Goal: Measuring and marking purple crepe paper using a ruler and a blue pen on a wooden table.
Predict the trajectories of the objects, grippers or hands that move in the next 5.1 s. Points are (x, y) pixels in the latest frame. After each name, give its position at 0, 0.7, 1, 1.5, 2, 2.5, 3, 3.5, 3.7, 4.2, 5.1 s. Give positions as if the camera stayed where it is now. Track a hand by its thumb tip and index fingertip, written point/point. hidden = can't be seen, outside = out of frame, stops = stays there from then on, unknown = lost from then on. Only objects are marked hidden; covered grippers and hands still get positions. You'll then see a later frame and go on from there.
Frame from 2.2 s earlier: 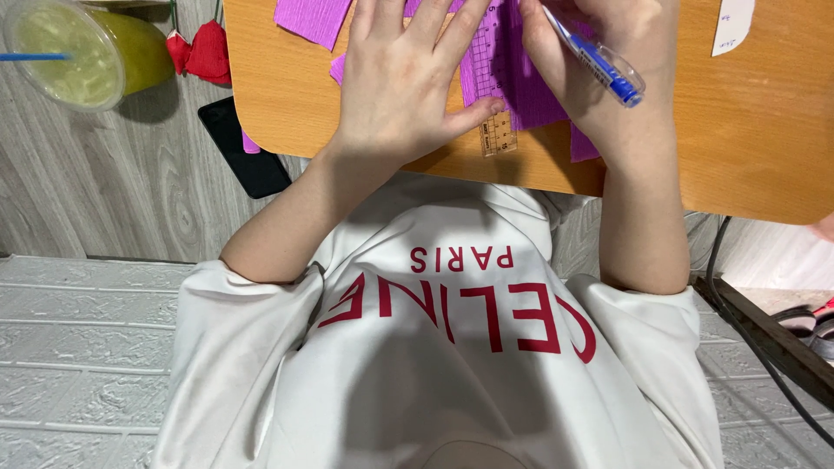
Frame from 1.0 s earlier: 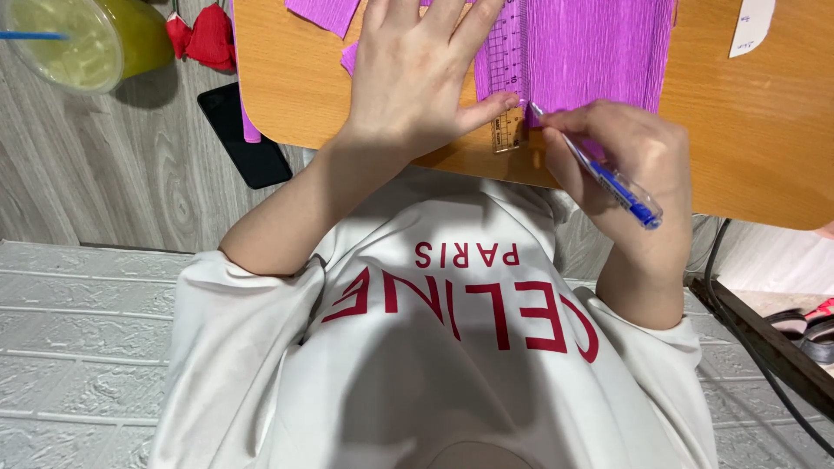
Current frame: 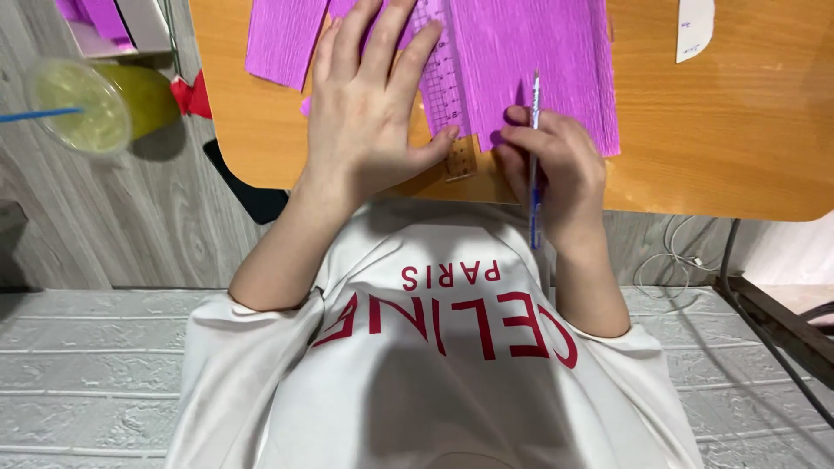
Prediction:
blue ballpoint pen: (534, 160) (529, 160) (530, 160) (529, 160) (527, 161) (521, 154) (512, 188) (473, 234) (486, 244) (509, 209) (514, 186)
clear plastic ruler: (442, 85) (443, 81) (450, 78) (450, 81) (447, 82) (446, 87) (443, 89) (442, 117) (444, 135) (450, 99) (446, 102)
left hand: (454, 122)/(435, 23) (457, 124)/(432, 22) (474, 121)/(436, 18) (474, 121)/(432, 22) (460, 125)/(432, 23) (463, 123)/(431, 23) (461, 119)/(428, 21) (457, 113)/(428, 26) (452, 107)/(422, 26) (452, 115)/(426, 26) (442, 118)/(424, 30)
right hand: (499, 141)/(507, 134) (495, 141)/(501, 136) (497, 141)/(504, 135) (493, 142)/(503, 134) (488, 143)/(500, 133) (484, 135)/(498, 130) (492, 164)/(490, 166) (459, 193)/(469, 231) (464, 215)/(475, 241) (475, 178)/(485, 194) (487, 162)/(496, 165)

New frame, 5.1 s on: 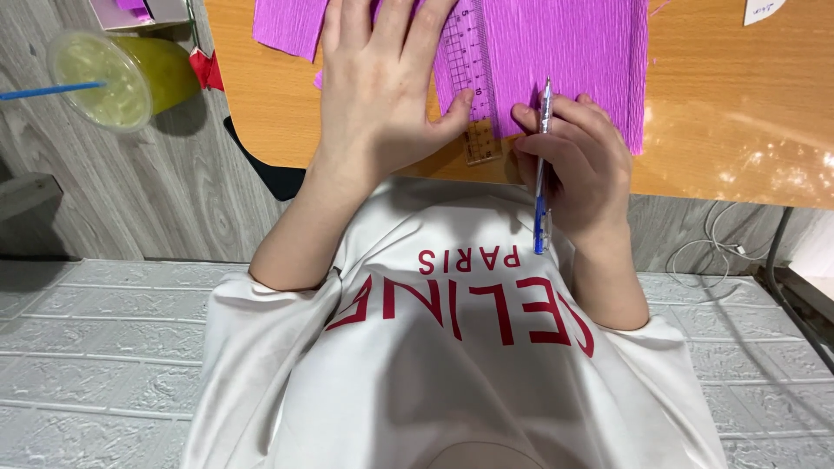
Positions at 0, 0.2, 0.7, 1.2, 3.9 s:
blue ballpoint pen: (543, 165) (543, 166) (543, 166) (544, 166) outside
clear plastic ruler: (470, 70) (470, 71) (470, 68) (470, 69) (465, 54)
right hand: (514, 139)/(524, 142) (517, 137)/(526, 143) (517, 134)/(528, 139) (517, 135)/(529, 140) outside

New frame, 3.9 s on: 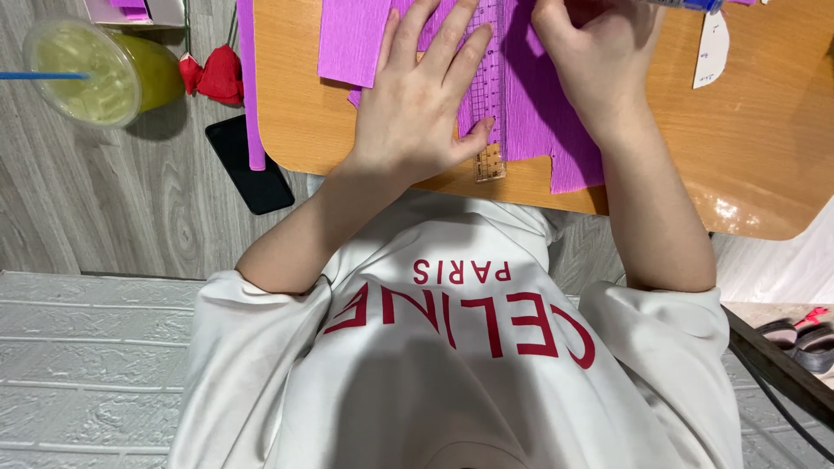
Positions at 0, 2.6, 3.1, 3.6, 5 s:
blue ballpoint pen: (667, 3) hidden (597, 50) (585, 101) (623, 157)
clear plastic ruler: (487, 78) (487, 91) stops

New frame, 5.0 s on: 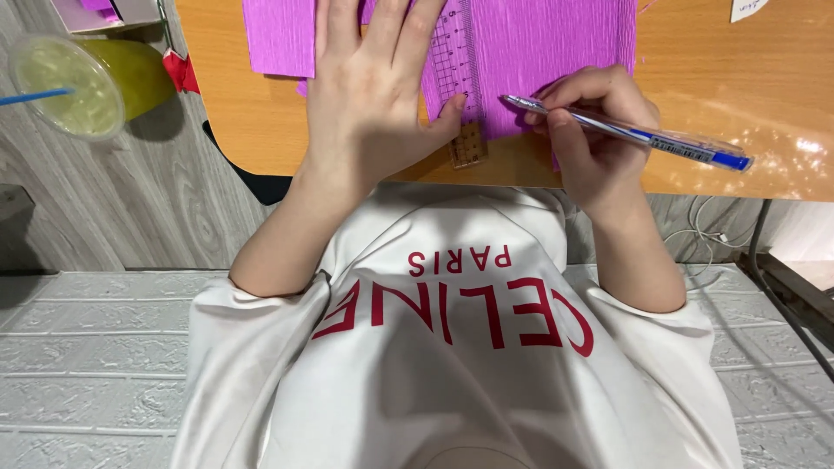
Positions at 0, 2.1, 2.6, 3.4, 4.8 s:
blue ballpoint pen: (625, 132) (576, 55) (570, 156) (604, 153) (600, 172)
left hand: (457, 97)/outside (465, 99)/outside (462, 96)/(436, 13) (464, 95)/(437, 12) (456, 91)/outside
right hand: (559, 103)/(555, 104) (506, 27)/(501, 31) (504, 130)/(498, 134) (521, 130)/(521, 135) (531, 144)/(529, 147)

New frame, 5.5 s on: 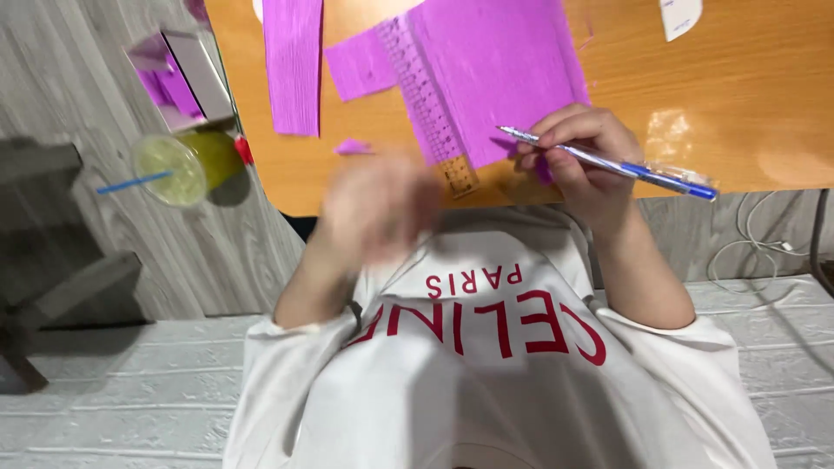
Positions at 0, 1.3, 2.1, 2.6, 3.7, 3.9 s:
blue ballpoint pen: (607, 163) (712, 5) (585, 113) (573, 137) (763, 141) (741, 133)
clear plastic ruler: (426, 107) (441, 118) (422, 113) (408, 148) (585, 80) (544, 121)
large purple crepe paper sheet: (487, 70) (487, 70) (487, 70) (475, 84) (504, 74) (504, 74)
left hand: (415, 174)/(418, 169) (451, 64)/(424, 1) (461, 202)/(456, 165) (449, 213)/(445, 217) (418, 148)/(394, 120) (435, 158)/(377, 78)
right hand: (547, 148)/(542, 145) (690, 20)/outside (532, 141)/(543, 119) (519, 161)/(537, 143) (687, 147)/(738, 169) (664, 147)/(717, 164)

